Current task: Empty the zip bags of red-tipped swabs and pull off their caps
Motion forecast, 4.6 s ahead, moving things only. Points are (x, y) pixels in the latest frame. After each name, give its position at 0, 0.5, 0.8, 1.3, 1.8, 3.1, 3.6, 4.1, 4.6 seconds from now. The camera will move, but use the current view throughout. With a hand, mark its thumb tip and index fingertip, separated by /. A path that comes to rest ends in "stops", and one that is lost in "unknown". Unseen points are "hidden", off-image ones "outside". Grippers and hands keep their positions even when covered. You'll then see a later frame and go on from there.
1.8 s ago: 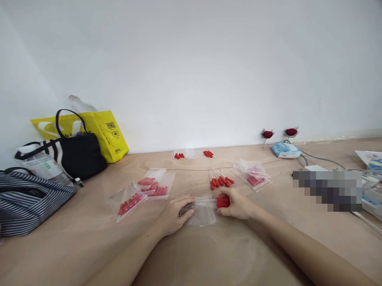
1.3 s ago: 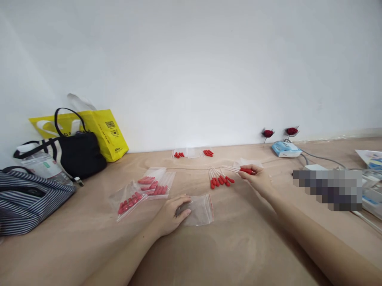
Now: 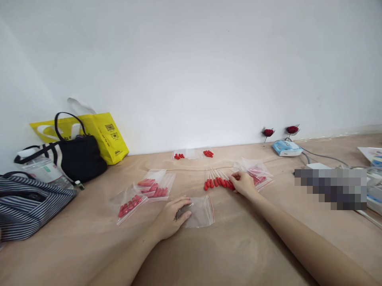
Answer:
clear zip bag: (200, 212) (200, 213) (197, 214) (202, 214) (259, 162) (279, 173) stops
clear zip bag: (254, 170) (254, 170) (254, 170) (254, 170) (254, 170) (178, 187) (180, 211) (188, 212) (191, 213)
left hand: (189, 212)/(193, 204) (190, 213)/(193, 204) (199, 227)/(206, 210) (192, 212)/(197, 211) (188, 207)/(192, 201) (166, 182)/(173, 182) (175, 208)/(173, 198) (193, 199)/(200, 194) (191, 201)/(204, 198)
right hand: (230, 178)/(230, 179) (241, 176)/(239, 175) (250, 172)/(254, 167) (204, 205)/(205, 202) (274, 166)/(277, 168) (202, 184)/(196, 186) (203, 217)/(199, 213) (201, 208)/(205, 211) (200, 204)/(202, 201)

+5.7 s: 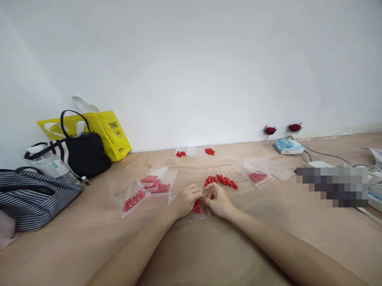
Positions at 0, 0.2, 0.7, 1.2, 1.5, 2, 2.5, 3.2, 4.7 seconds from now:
bunch of red-tipped swabs: hidden hidden hidden hidden hidden (200, 199) (202, 197) (208, 193) (218, 179)
left hand: (201, 197)/(204, 204) (198, 194)/(204, 200) (197, 211)/(198, 192) (195, 203)/(191, 198) (193, 204)/(188, 200) (193, 205)/(190, 198) (194, 205)/(191, 200) (189, 205)/(187, 200) (182, 180)/(183, 177)
right hand: (206, 201)/(204, 192) (209, 200)/(206, 193) (208, 202)/(204, 201) (205, 206)/(202, 201) (204, 212)/(202, 202) (201, 209)/(201, 200) (205, 207)/(204, 200) (207, 201)/(204, 192) (214, 182)/(215, 182)

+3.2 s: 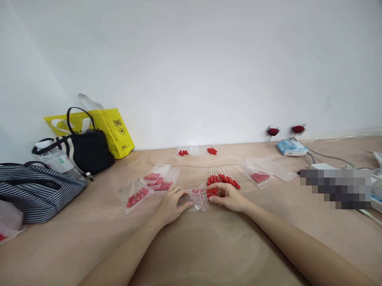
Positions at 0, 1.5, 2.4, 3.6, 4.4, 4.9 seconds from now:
bunch of red-tipped swabs: (211, 191) (220, 178) (224, 175) stops
single red-tipped swab: hidden (179, 164) (185, 151) (197, 178) (193, 171) (204, 172)
left hand: (192, 202)/(190, 198) (185, 178)/(185, 175) (188, 156)/(188, 154) (201, 173)/(199, 178) (191, 177)/(190, 172) (204, 174)/(204, 172)
right hand: (210, 199)/(207, 190) (217, 181)/(218, 180) (224, 175)/(221, 171) (239, 181)/(235, 177) (210, 191)/(206, 192) (208, 194)/(205, 196)

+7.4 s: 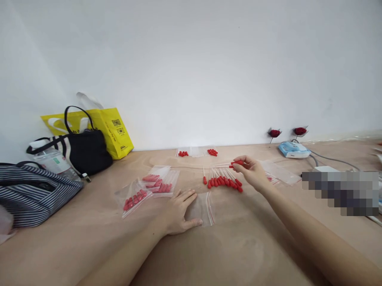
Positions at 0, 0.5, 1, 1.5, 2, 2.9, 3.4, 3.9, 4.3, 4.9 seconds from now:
clear zip bag: (199, 209) (184, 206) (192, 205) (200, 230) (267, 166) (263, 166) stops
clear zip bag: (266, 176) (266, 176) (266, 176) (266, 176) (266, 176) (263, 176) (264, 172) (213, 200) (205, 220) (211, 219)
single red-tipped swab: (205, 179) (205, 179) (205, 179) (203, 179) (200, 183) (202, 183) (202, 181) (197, 182) (197, 182) (204, 182)
bunch of red-tipped swabs: (235, 164) (211, 180) (211, 181) (212, 182) (212, 182) hidden hidden hidden hidden hidden
left hand: (200, 223)/(200, 196) (202, 224)/(214, 217) (194, 198)/(196, 197) (213, 178)/(203, 172) (203, 174)/(201, 174) (205, 189)/(205, 177) (206, 188)/(206, 176) (195, 185)/(195, 184) (192, 195)/(190, 191) (201, 177)/(201, 175)
right hand: (233, 166)/(233, 164) (208, 181)/(206, 182) (206, 187)/(209, 186) (221, 215)/(224, 213) (276, 167)/(283, 172) (267, 185)/(264, 185) (267, 168)/(269, 172) (236, 200)/(236, 204) (227, 230)/(227, 231) (225, 228)/(226, 227)

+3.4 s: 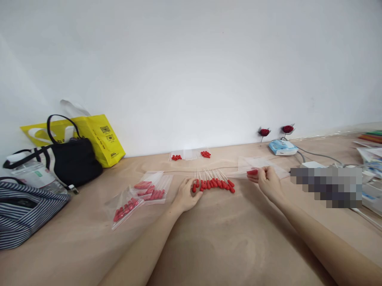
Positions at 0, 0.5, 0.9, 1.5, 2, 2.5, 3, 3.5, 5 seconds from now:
clear zip bag: (253, 173) (202, 207) (193, 230) (200, 228) (198, 227) (205, 230) (206, 229) (206, 226) (205, 234)
left hand: (200, 192)/(199, 180) (187, 190)/(188, 189) (185, 201)/(183, 197) (195, 181)/(195, 179) (189, 185)/(189, 184) (207, 213)/(214, 205) (210, 211)/(216, 209) (208, 211)/(213, 215) (208, 209)/(213, 211)
right hand: (257, 168)/(259, 172) (227, 203)/(227, 207) (219, 234)/(220, 235) (218, 233)/(219, 231) (217, 212)/(218, 204) (216, 215)/(215, 205) (217, 214)/(215, 201) (218, 216)/(214, 201) unknown

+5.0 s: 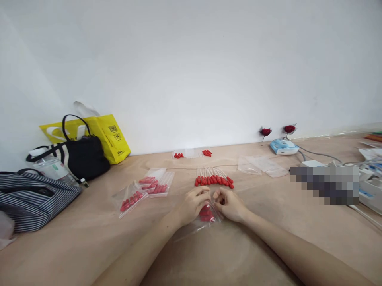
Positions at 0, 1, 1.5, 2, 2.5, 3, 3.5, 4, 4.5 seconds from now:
clear zip bag: (200, 218) (203, 213) (205, 212) stops
bunch of red-tipped swabs: hidden (210, 209) (214, 210) (225, 202) (255, 170) (235, 177) (234, 179) (232, 183) (232, 181)
left hand: (207, 202)/(212, 204) (197, 216)/(204, 205) stops

